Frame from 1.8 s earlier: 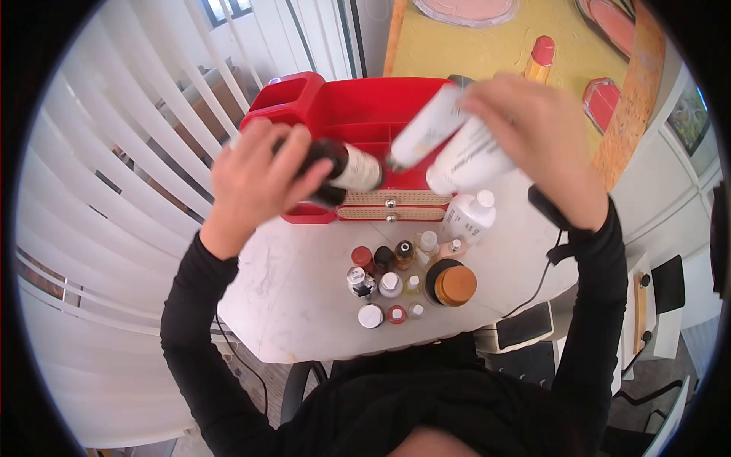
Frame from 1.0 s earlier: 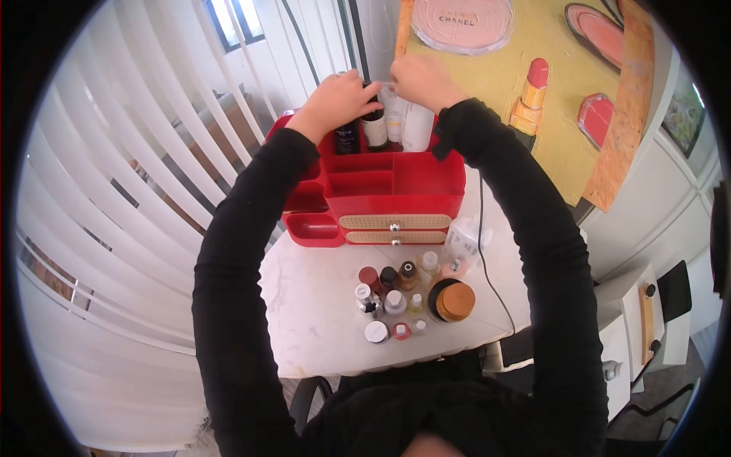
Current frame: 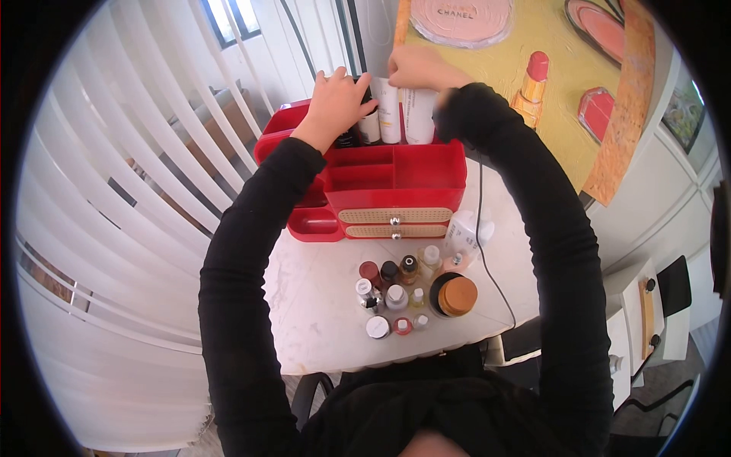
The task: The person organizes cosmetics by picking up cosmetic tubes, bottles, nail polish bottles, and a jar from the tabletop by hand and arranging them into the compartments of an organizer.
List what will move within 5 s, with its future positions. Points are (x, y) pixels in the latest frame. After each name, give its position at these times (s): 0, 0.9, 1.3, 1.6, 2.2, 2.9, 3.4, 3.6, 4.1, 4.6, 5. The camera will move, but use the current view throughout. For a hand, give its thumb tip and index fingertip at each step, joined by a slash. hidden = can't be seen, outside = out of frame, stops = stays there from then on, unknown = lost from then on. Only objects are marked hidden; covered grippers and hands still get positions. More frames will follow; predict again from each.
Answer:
navy bottle with gold pump: (346, 137) (343, 124) (344, 122) (349, 122) (344, 114) stops
large white lotion bottle: (466, 234) (466, 234) (466, 234) (466, 234) (489, 216) (448, 99) (441, 117) (443, 116) (444, 107) stops
left hand: (375, 101)/(364, 79) (346, 121)/(365, 65) (347, 117)/(367, 66) (360, 107)/(360, 63) (385, 92)/(398, 81) (383, 94)/(403, 85) (388, 112)/(399, 95) (391, 106)/(399, 89) (397, 192)/(399, 171) (391, 275)/(393, 256) (391, 274)/(395, 261)
right hand: (393, 81)/(392, 75) (404, 81)/(406, 76) (405, 82)/(419, 84) (467, 186)/(476, 166) (498, 219)/(499, 184) (442, 71)/(456, 46) (429, 96)/(440, 73) (427, 90)/(433, 64) (434, 148)/(430, 130) (425, 270)/(410, 256) (422, 271)/(409, 260)

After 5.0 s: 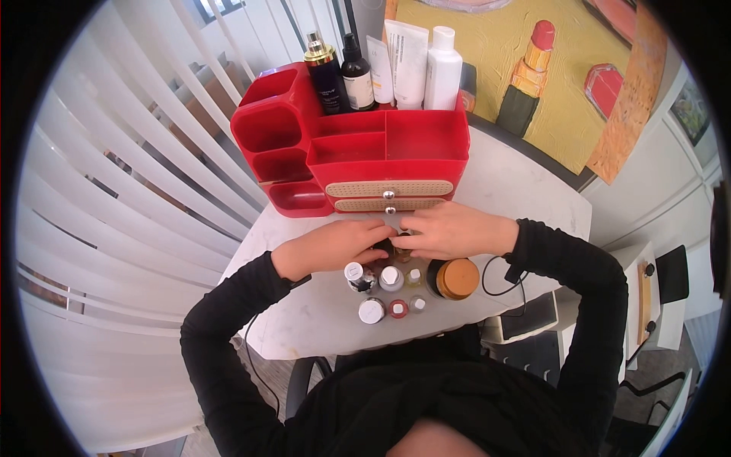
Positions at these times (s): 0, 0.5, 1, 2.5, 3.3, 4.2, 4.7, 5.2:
coral red bottle: hidden hidden hidden (324, 106) (319, 98) (325, 104) (321, 98) (316, 92)
dark bottle with black cap: (384, 250) (387, 254) (382, 248) (342, 92) (339, 92) (343, 99) hidden hidden
amber dropper bottle: (403, 246) (405, 245) (403, 247) (365, 90) (364, 95) (364, 95) hidden hidden
left hand: (384, 256)/(388, 241) (379, 251)/(385, 236) (382, 259)/(383, 236) (346, 97)/(345, 69) (321, 97)/(331, 66) (320, 89)/(322, 82) (385, 73)/(371, 53) (413, 92)/(377, 56)
right hand: (418, 253)/(403, 241) (417, 257)/(407, 243) (414, 255)/(404, 246) (368, 90)/(354, 70) (402, 89)/(370, 69) (383, 84)/(375, 61) (466, 231)/(459, 218) (465, 240)/(453, 227)

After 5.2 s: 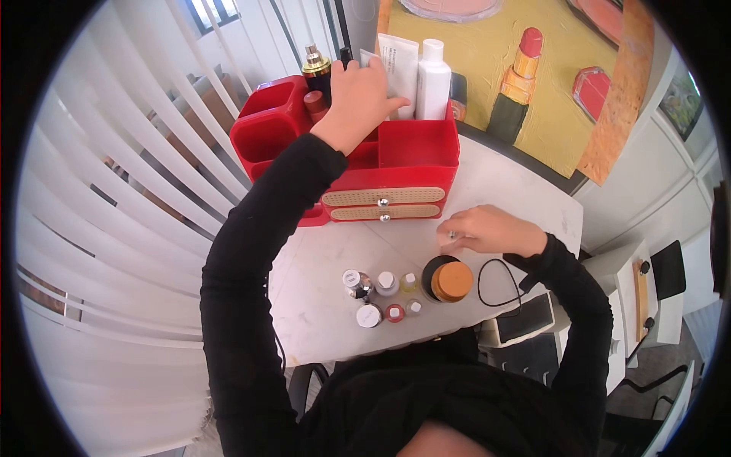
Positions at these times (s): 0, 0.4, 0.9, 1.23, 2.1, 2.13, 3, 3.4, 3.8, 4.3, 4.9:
pink square perfume bottle: (450, 240) (428, 99) (404, 101) (404, 97) (398, 100) (398, 100) (422, 99) (434, 98) (435, 95) (410, 96) (407, 104)
left hand: (406, 102)/(371, 68) (394, 99)/(373, 81) (391, 100)/(371, 79) (392, 105)/(369, 80) (394, 102)/(378, 79) (394, 102)/(378, 79) (397, 105)/(378, 80) (406, 101)/(389, 74) (389, 87)/(383, 62) (383, 93)/(388, 74) (383, 89)/(385, 69)
right hand: (458, 243)/(446, 231) (446, 102)/(435, 77) (406, 91)/(417, 86) (405, 92)/(416, 85) (402, 79)/(406, 71) (403, 81)/(406, 73) (422, 95)/(431, 85) (438, 96)/(447, 83) (435, 94)/(446, 81) (406, 91)/(411, 79) (400, 96)/(400, 85)

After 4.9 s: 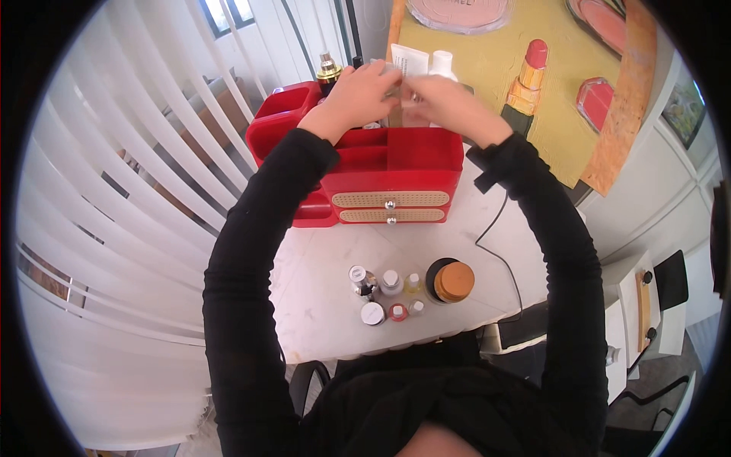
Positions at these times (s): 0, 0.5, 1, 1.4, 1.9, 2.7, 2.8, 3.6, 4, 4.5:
small white UV tube: (381, 67) (381, 67) (378, 68) (376, 70) (382, 71) (375, 48) (373, 48) (376, 63) (374, 67) hidden
clear bottle with frosted cap: (394, 110) (391, 106) (390, 103) stops
left hand: (393, 96)/(395, 77) (391, 92)/(398, 69) (386, 92)/(395, 61) (365, 58)/(375, 45) (377, 56)/(383, 51) (368, 30)/(374, 26) (365, 25)/(371, 22) (376, 49)/(382, 42) (373, 54)/(378, 48) (371, 69)/(390, 64)
right hand: (410, 103)/(410, 93) (413, 115)/(414, 105) (393, 91)/(393, 70) (379, 95)/(380, 69) (381, 96)/(387, 73) (382, 87)/(377, 72) (381, 90)/(376, 75) (381, 96)/(380, 73) (381, 97)/(379, 71) (386, 87)/(376, 67)

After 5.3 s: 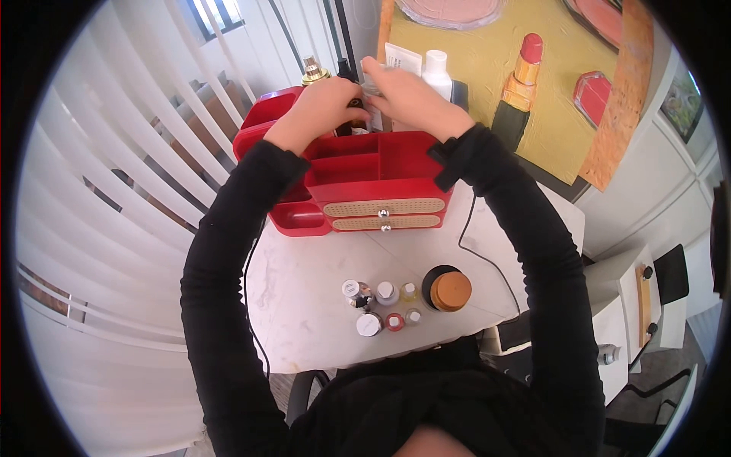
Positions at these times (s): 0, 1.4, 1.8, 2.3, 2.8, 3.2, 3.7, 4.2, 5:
left hand: (360, 112)/(351, 101) (350, 72)/(354, 57) (356, 109)/(346, 94) (354, 96)/(343, 84) (356, 100)/(342, 86) (348, 111)/(343, 93) (332, 117)/(337, 93) (321, 123)/(337, 101) (369, 306)/(371, 277)
right hand: (367, 96)/(367, 72) (370, 100)/(364, 80) (369, 97)/(365, 79) (371, 103)/(368, 96) (366, 111)/(368, 89) (352, 115)/(348, 87) (356, 123)/(349, 99) (361, 107)/(359, 98) (409, 251)/(394, 239)

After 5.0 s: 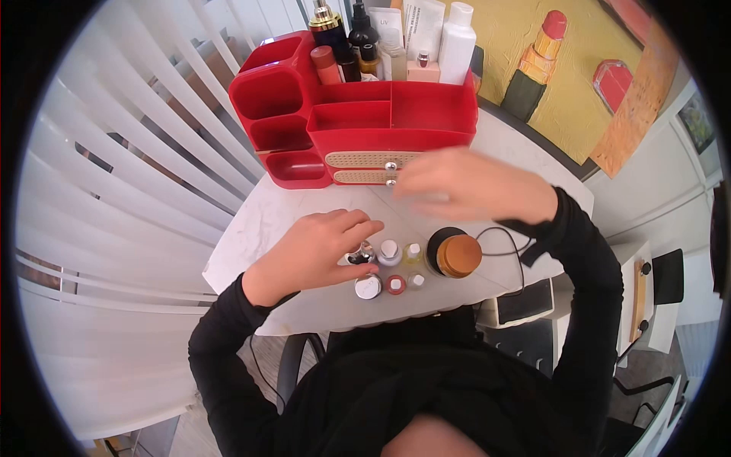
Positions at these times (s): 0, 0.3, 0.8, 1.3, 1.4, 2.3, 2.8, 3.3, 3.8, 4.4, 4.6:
shiny silver bottle: (361, 252) (359, 250) (354, 246) (350, 241) (349, 232) (327, 83) (332, 91) (332, 93) (324, 72) stops
small white serum bottle: (389, 252) (391, 248) (395, 241) (374, 219) (376, 210) (359, 74) (366, 84) (364, 85) (368, 80) stops
small jar with white lid: (368, 287) (368, 287) (368, 287) (368, 287) (368, 287) (368, 287) (368, 287) (368, 287) (368, 287) (369, 287) (360, 271)
left hand: (371, 265)/(375, 232) (384, 256)/(392, 227) (391, 242)/(382, 226) (371, 216)/(340, 206) (362, 197)/(330, 190) (357, 56)/(330, 43) (371, 61)/(351, 59) (365, 71)/(364, 58) (401, 287)/(408, 230) (373, 300)/(381, 276) (366, 285)/(368, 258)
right hand: (420, 205)/(404, 191) (432, 244)/(429, 233) (441, 246)/(435, 237) (466, 230)/(460, 222) (466, 227)/(461, 219) (463, 216)/(454, 202) (459, 221)/(449, 210) (459, 232)/(446, 218) (450, 266)/(440, 255) (413, 293)/(401, 283) (410, 291)/(392, 284)

